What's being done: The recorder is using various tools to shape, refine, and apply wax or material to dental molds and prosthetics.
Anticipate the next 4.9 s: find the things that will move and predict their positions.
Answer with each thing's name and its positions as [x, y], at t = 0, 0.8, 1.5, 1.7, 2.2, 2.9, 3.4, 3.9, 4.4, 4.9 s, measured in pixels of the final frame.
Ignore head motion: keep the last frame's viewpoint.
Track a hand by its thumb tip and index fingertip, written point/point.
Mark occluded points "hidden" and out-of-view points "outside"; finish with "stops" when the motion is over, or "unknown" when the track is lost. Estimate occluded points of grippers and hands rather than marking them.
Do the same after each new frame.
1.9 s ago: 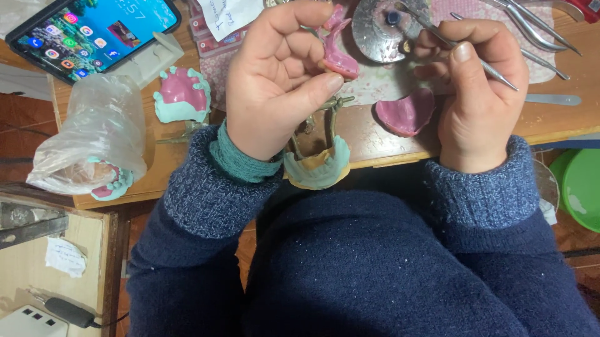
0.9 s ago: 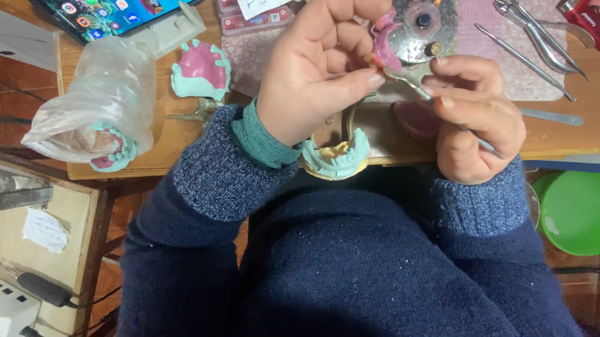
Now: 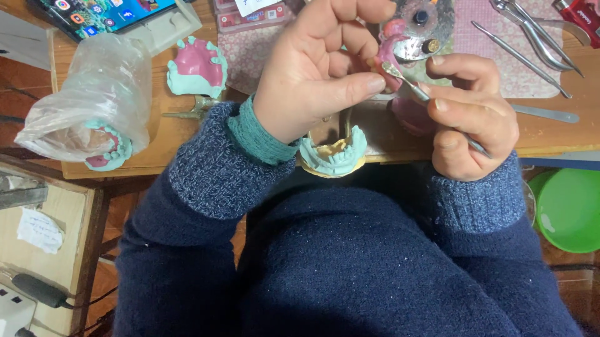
pink U-shaped wax denture base: [386, 51] [373, 37] [398, 79] [413, 58] [416, 86] [386, 93] [382, 84] [377, 77] stops
metal wax spatula: [436, 106] [480, 98] [495, 50] [506, 72] [480, 96] [461, 98] [483, 67] [494, 54] [489, 53] [457, 103]
left hand: [378, 83]/[375, 20] [368, 73]/[378, 12] [380, 97]/[406, 50] [385, 108]/[410, 96] [393, 123]/[427, 122] [381, 113]/[400, 43] [372, 101]/[397, 42] [369, 85]/[397, 29] [367, 77]/[394, 31] [369, 76]/[390, 37]
right hand: [441, 139]/[432, 104] [489, 134]/[478, 97] [496, 45]/[481, 31] [488, 83]/[481, 57] [409, 126]/[457, 121] [398, 124]/[445, 122] [465, 81]/[471, 45] [492, 47]/[479, 29] [492, 46]/[476, 34] [478, 114]/[457, 97]

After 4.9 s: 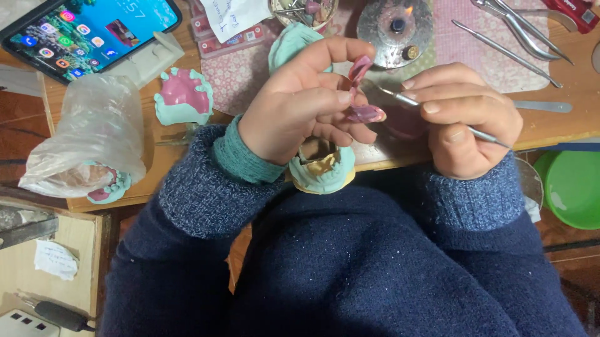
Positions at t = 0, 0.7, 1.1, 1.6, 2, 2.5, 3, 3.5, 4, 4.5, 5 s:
pink U-shaped wax denture base: [354, 90] [356, 94] [354, 96] [360, 92] [362, 92] [358, 92] [355, 94] [356, 97] [353, 95] [347, 84] [342, 86]
metal wax spatula: [437, 114] [434, 110] [435, 115] [504, 2] [510, 5] [457, 97] [450, 104] [451, 104] [477, 85] [482, 52] [485, 51]
left hand: [347, 93]/[367, 49] [351, 99]/[372, 57] [352, 97]/[374, 58] [352, 95]/[376, 54] [353, 95]/[377, 54] [347, 95]/[374, 57] [345, 100]/[371, 57] [347, 108]/[372, 56] [343, 112]/[366, 51] [351, 106]/[348, 32] [350, 101]/[329, 39]
right hand: [457, 126]/[437, 107] [434, 126]/[419, 114] [439, 125]/[424, 111] [517, 13]/[489, 16] [518, 18]/[491, 16] [462, 108]/[449, 97] [447, 115]/[437, 105] [451, 119]/[440, 107] [491, 96]/[473, 82] [495, 42]/[475, 46] [497, 42]/[476, 45]

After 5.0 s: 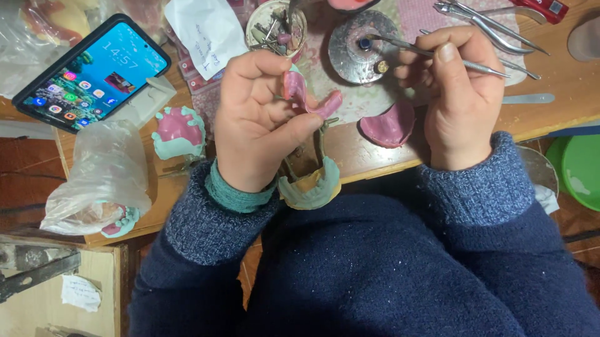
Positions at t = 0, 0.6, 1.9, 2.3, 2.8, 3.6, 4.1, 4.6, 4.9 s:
metal wax spatula: [439, 55] [437, 58] [387, 125] [388, 118] [393, 115] [387, 121] [386, 122] [391, 122] [391, 131]
left hand: [318, 119]/[287, 68] [323, 118]/[300, 90] [314, 115]/[306, 80] [314, 116]/[305, 81] [311, 114]/[303, 81] [311, 121]/[297, 105] [312, 122]/[298, 106] [315, 125]/[297, 105] [314, 126]/[292, 104]
right hand: [447, 45]/[430, 50] [444, 48]/[425, 51] [392, 135]/[378, 116] [391, 133]/[377, 116] [392, 133]/[378, 113] [392, 144]/[384, 114] [385, 142]/[380, 116] [390, 145]/[383, 116] [393, 151]/[385, 123]

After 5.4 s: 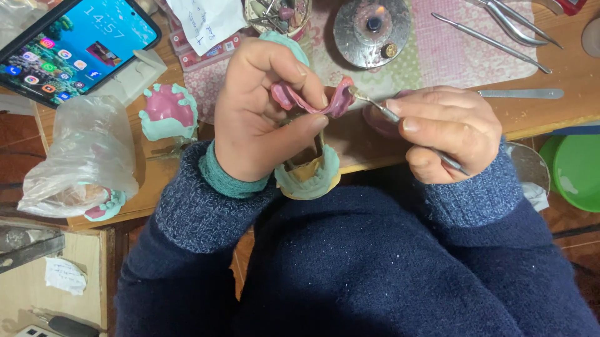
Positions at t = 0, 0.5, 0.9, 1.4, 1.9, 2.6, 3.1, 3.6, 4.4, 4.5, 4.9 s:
pink U-shaped wax denture base: [316, 110] [316, 107] [319, 104] [321, 108] [319, 108] [313, 113] [316, 113] [313, 117] [320, 116] [317, 114] [290, 107]
metal wax spatula: [408, 128] [407, 116] [395, 134] [405, 118] [412, 117] [420, 124] [424, 123] [426, 127] [475, 1] [474, 9] [435, 21]
left hand: [321, 122]/[290, 84] [323, 120]/[292, 73] [327, 112]/[301, 76] [326, 115]/[298, 78] [325, 112]/[295, 68] [322, 123]/[301, 47] [320, 122]/[305, 55] [316, 128]/[310, 46] [317, 126]/[310, 66] [317, 124]/[309, 71] [301, 116]/[278, 90]
right hand: [409, 155]/[403, 122] [406, 147]/[402, 113] [393, 145]/[386, 126] [399, 138]/[394, 117] [409, 133]/[402, 114] [414, 128]/[407, 121] [415, 128]/[407, 123] [416, 131]/[407, 126] [473, 1]/outside [468, 2]/outside [443, 60]/[442, 42]

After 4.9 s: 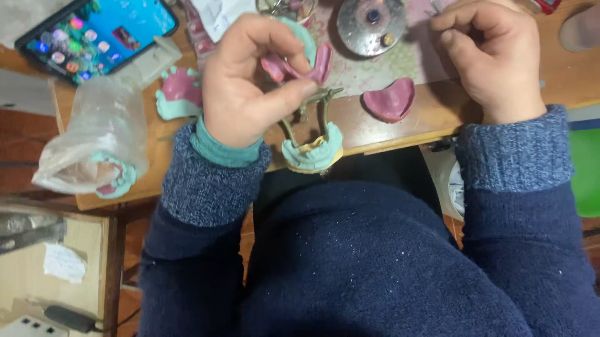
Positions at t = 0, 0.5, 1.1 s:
pink U-shaped wax denture base: [302, 75] [312, 92] [334, 112]
metal wax spatula: [435, 9] [428, 34] [428, 34]
left hand: [311, 85]/[292, 56] [321, 108]/[298, 90] [328, 119]/[320, 123]
right hand: [442, 45]/[442, 28] [349, 128]/[348, 116] [349, 109]/[336, 107]

